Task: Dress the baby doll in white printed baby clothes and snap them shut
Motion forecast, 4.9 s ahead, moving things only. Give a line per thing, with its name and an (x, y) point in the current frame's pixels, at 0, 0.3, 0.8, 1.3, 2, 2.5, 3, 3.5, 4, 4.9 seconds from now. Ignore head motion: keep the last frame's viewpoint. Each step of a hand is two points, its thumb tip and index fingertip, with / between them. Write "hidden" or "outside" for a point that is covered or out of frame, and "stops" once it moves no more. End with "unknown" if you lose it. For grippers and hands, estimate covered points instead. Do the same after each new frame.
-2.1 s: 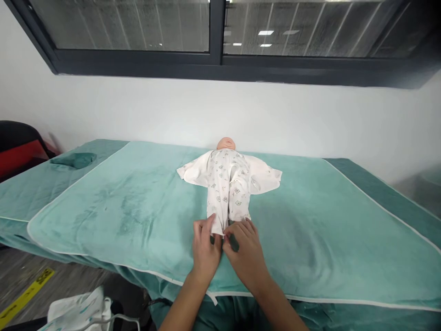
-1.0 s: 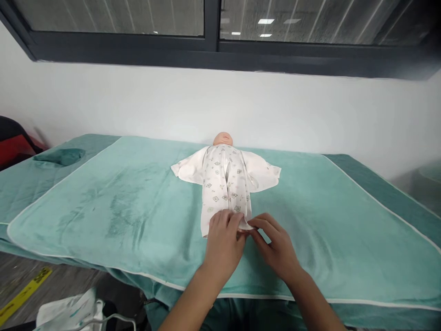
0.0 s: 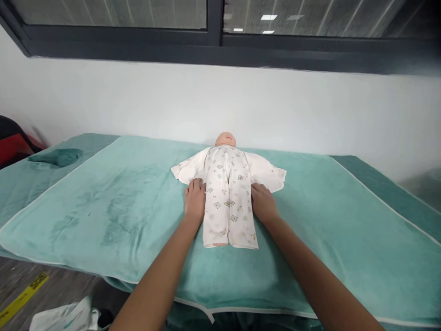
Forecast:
white printed baby shirt: (228, 166) (228, 167) (228, 170) (227, 169) (229, 168) (227, 170) (224, 168) (222, 174) (221, 168) (226, 167)
left hand: (205, 192)/(206, 187) (203, 191)/(204, 188) (196, 204)/(201, 199) (210, 203)/(215, 195) (205, 198)/(209, 197) (188, 181)/(185, 179) (187, 181)/(186, 181) (183, 180)/(184, 180) (199, 170)/(204, 170) (221, 143)/(227, 142)
right hand: (252, 195)/(247, 196) (255, 200)/(250, 203) (265, 205)/(254, 203) (247, 205)/(242, 205) (254, 199)/(250, 197) (275, 180)/(279, 180) (232, 164)/(232, 170) (211, 155)/(213, 154) (214, 148)/(214, 150) (230, 149)/(236, 154)

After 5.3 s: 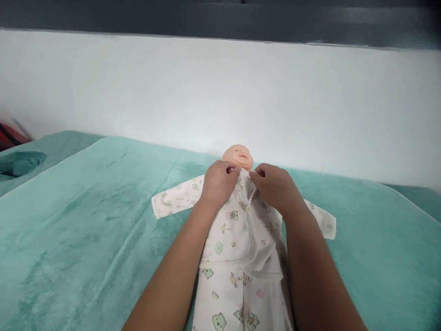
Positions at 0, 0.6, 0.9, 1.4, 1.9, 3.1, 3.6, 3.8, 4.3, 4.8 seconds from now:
left hand: (237, 170)/(239, 178) (243, 168)/(246, 174) (243, 168)/(247, 172) (246, 165)/(244, 170) (245, 171)/(243, 165) (236, 178)/(243, 175) (233, 186)/(242, 188) (238, 186)/(241, 189) stops
right hand: (254, 173)/(261, 183) (253, 168)/(250, 172) (250, 169)/(247, 171) (245, 174)/(241, 173) (245, 176)/(246, 169) (254, 177)/(245, 175) (240, 192)/(247, 191) (240, 193)/(246, 197) (244, 196)/(245, 199) (248, 192)/(247, 191)

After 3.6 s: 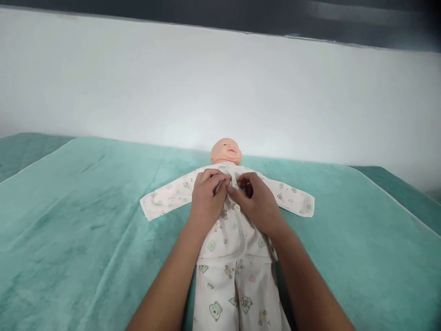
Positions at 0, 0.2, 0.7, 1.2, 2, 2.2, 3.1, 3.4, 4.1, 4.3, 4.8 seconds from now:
left hand: (224, 182)/(232, 183) (228, 182)/(231, 185) (229, 185)/(231, 188) (229, 183)/(232, 185) (234, 183)/(233, 180) (234, 187)/(233, 180) (221, 187)/(230, 189) (229, 203)/(226, 213) (233, 209)/(233, 216) (235, 207)/(233, 216) (241, 207)/(234, 216)
right hand: (230, 188)/(237, 186) (231, 189)/(236, 191) (235, 191)/(236, 194) (238, 187)/(237, 186) (232, 192)/(235, 186) (233, 194)/(233, 181) (239, 201)/(249, 209) (240, 220)/(241, 217) (243, 209)/(245, 217) (243, 208)/(244, 212) (234, 222)/(242, 224)

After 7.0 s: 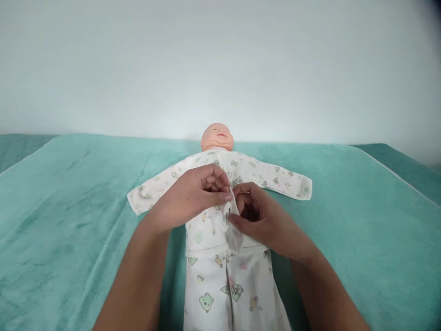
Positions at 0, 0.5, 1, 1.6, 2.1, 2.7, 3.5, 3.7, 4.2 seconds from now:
left hand: (234, 195)/(229, 193) (231, 200)/(229, 193) (231, 198)/(221, 201) (229, 197)/(227, 204) (227, 200)/(227, 196) (225, 201)/(228, 196) (222, 191)/(219, 195) (229, 198)/(226, 189) (235, 230)/(235, 221)
right hand: (231, 217)/(230, 200) (232, 216)/(229, 197) (232, 222)/(226, 196) (232, 213)/(231, 211) (235, 195)/(236, 200) (234, 193)/(237, 202) (253, 181)/(254, 191) (248, 186)/(250, 182) (249, 182)/(246, 172)

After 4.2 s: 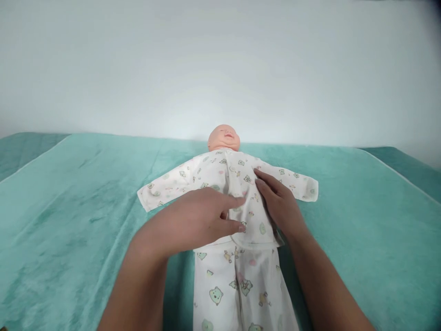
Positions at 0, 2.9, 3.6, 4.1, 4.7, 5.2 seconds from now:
white baby garment with teal print and ties: hidden hidden hidden outside (402, 289) (365, 239)

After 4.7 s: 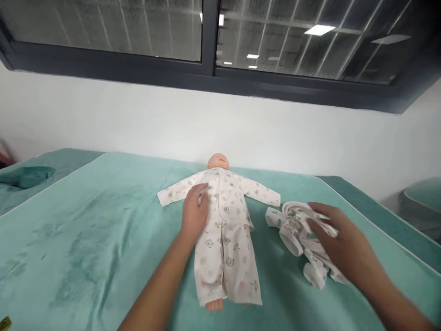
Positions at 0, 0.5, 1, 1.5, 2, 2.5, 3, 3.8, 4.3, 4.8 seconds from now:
white baby garment with teal print and ties: (307, 239) (291, 215) stops
left hand: (206, 195)/(210, 187) (213, 174)/(219, 169) (214, 172)/(219, 171) (218, 168)/(221, 171) (217, 171)/(221, 168) (216, 172)/(221, 167) (219, 172)/(222, 173) (216, 171)/(221, 168) (215, 172)/(222, 167) (219, 167)/(218, 173)
right hand: (304, 221)/(304, 207) (227, 174)/(224, 171) (224, 175)/(220, 170) stops

